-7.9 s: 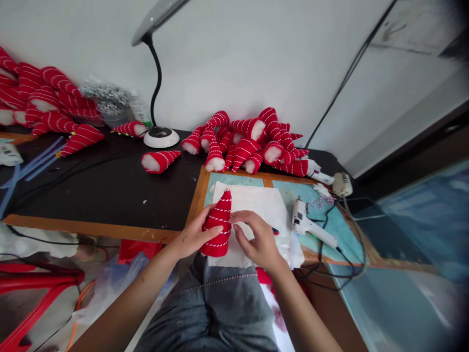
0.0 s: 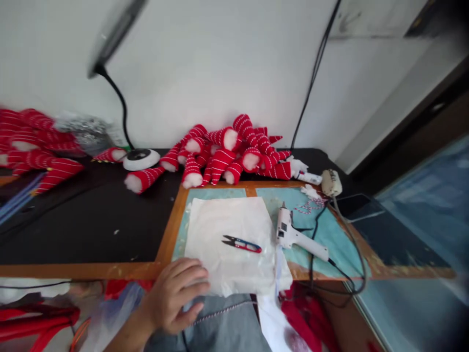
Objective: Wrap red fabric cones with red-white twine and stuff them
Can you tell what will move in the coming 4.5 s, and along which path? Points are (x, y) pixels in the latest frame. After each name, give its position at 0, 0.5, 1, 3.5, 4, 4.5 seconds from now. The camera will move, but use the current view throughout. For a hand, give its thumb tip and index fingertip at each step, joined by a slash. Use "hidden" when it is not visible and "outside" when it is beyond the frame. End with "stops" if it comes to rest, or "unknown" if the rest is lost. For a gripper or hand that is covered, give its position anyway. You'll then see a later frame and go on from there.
red stuffed fabric cone: hidden (210, 282) (190, 244) (156, 328) (157, 328) (157, 294)
white hot glue gun: (289, 233) (289, 233) (289, 233) (223, 345) (218, 345) outside
left hand: (199, 304)/(213, 291) (183, 295)/(218, 266) (195, 253)/(192, 225) (163, 279)/(179, 271) (162, 275)/(179, 273) (168, 269)/(169, 257)

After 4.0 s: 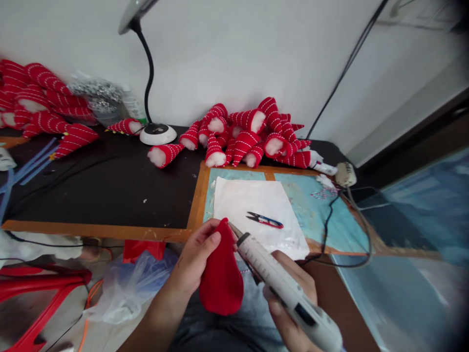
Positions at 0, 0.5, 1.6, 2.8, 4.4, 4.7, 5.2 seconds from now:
red stuffed fabric cone: (221, 272) (212, 249) (198, 228) (197, 237) (220, 313) (204, 301) (208, 319)
white hot glue gun: (280, 284) (290, 293) (282, 293) (285, 236) (296, 215) stops
red-white twine: (236, 275) (236, 275) (236, 275) (236, 275) (249, 273) (242, 276) (178, 265)
left hand: (222, 232)/(227, 234) (220, 229)/(216, 221) (211, 228)/(213, 228) (209, 231)/(205, 224) (189, 281)/(185, 283) (179, 274)/(169, 278) (168, 216)/(167, 212)
right hand: (267, 301)/(267, 296) (281, 321)/(274, 303) (274, 306)/(270, 306) (292, 243)/(285, 238) (213, 315)/(213, 274) (198, 336)/(190, 285) outside/(196, 317)

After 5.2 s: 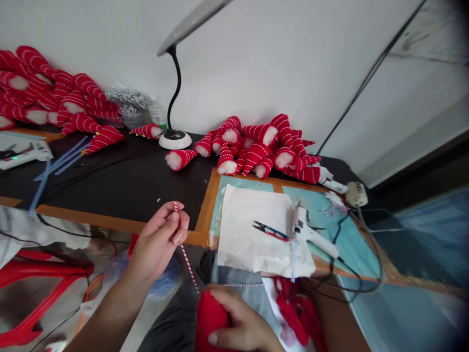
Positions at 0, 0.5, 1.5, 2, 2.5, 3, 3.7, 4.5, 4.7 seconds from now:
red stuffed fabric cone: (211, 321) (233, 273) (238, 287) (237, 291) (237, 291) (237, 297) (224, 275) (240, 298) (240, 298)
red-white twine: (188, 262) (211, 246) (235, 247) (235, 252) (229, 262) (223, 272) (221, 249) (240, 247) (240, 248)
left hand: (186, 214)/(183, 211) (214, 229)/(210, 234) (235, 240)/(229, 248) (235, 246)/(227, 248) (238, 249)/(227, 251) (235, 247)/(232, 241) (240, 260)/(228, 255) (235, 245)/(231, 246) (234, 244)/(230, 244)
right hand: (204, 351)/(199, 318) (227, 263)/(226, 249) (237, 283)/(231, 254) (233, 287)/(230, 256) (232, 289)/(227, 260) (232, 296)/(224, 268) (217, 278)/(230, 249) (246, 266)/(233, 256) (246, 267)/(233, 257)

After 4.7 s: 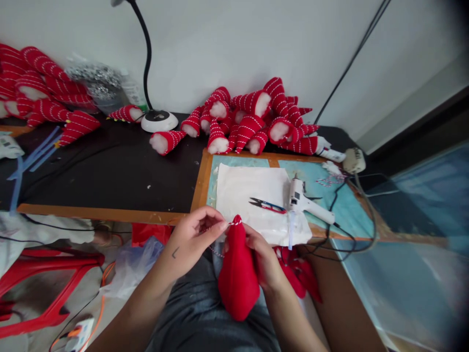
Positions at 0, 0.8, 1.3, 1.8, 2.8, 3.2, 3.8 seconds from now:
red stuffed fabric cone: (238, 271) (238, 274) (238, 277) (220, 252) (241, 264) (245, 271) (234, 258)
red-white twine: (233, 224) (231, 227) (226, 230) (222, 222) (238, 230) (240, 236) (233, 233)
left hand: (227, 221)/(224, 222) (230, 225)/(221, 233) (237, 241)/(236, 233) (232, 229)/(222, 212) (232, 232)/(231, 221) (235, 241)/(237, 233) (228, 235)/(224, 219)
right hand: (242, 242)/(229, 234) (240, 245)/(227, 236) (239, 249)/(224, 238) (219, 248)/(223, 227) (245, 238)/(238, 208) (245, 239)/(229, 213) (230, 259)/(232, 238)

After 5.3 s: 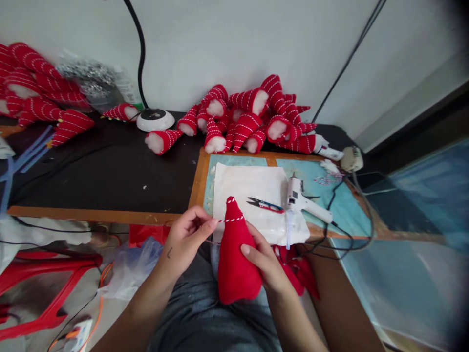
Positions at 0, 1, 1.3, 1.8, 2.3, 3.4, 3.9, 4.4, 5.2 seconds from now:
red stuffed fabric cone: (237, 254) (233, 246) (239, 256) (238, 245) (245, 255) (247, 237) (249, 242) (244, 246) (251, 226)
red-white twine: (229, 220) (219, 218) (227, 225) (229, 222) (229, 228) (237, 222) (238, 223) (230, 223) (236, 214)
left hand: (217, 217)/(209, 227) (229, 219)/(220, 215) (224, 235)/(226, 223) (223, 230)/(212, 239) (230, 238)/(231, 226) (229, 226)/(218, 206) (227, 227)/(216, 208) (229, 237)/(232, 222) (224, 219)/(218, 209)
right hand: (239, 243)/(230, 229) (237, 254)/(232, 230) (255, 252)/(229, 231) (252, 246)/(231, 223) (257, 227)/(241, 230) (260, 241)/(248, 227) (267, 245)/(247, 231) (280, 234)/(247, 225) (259, 241)/(258, 217)

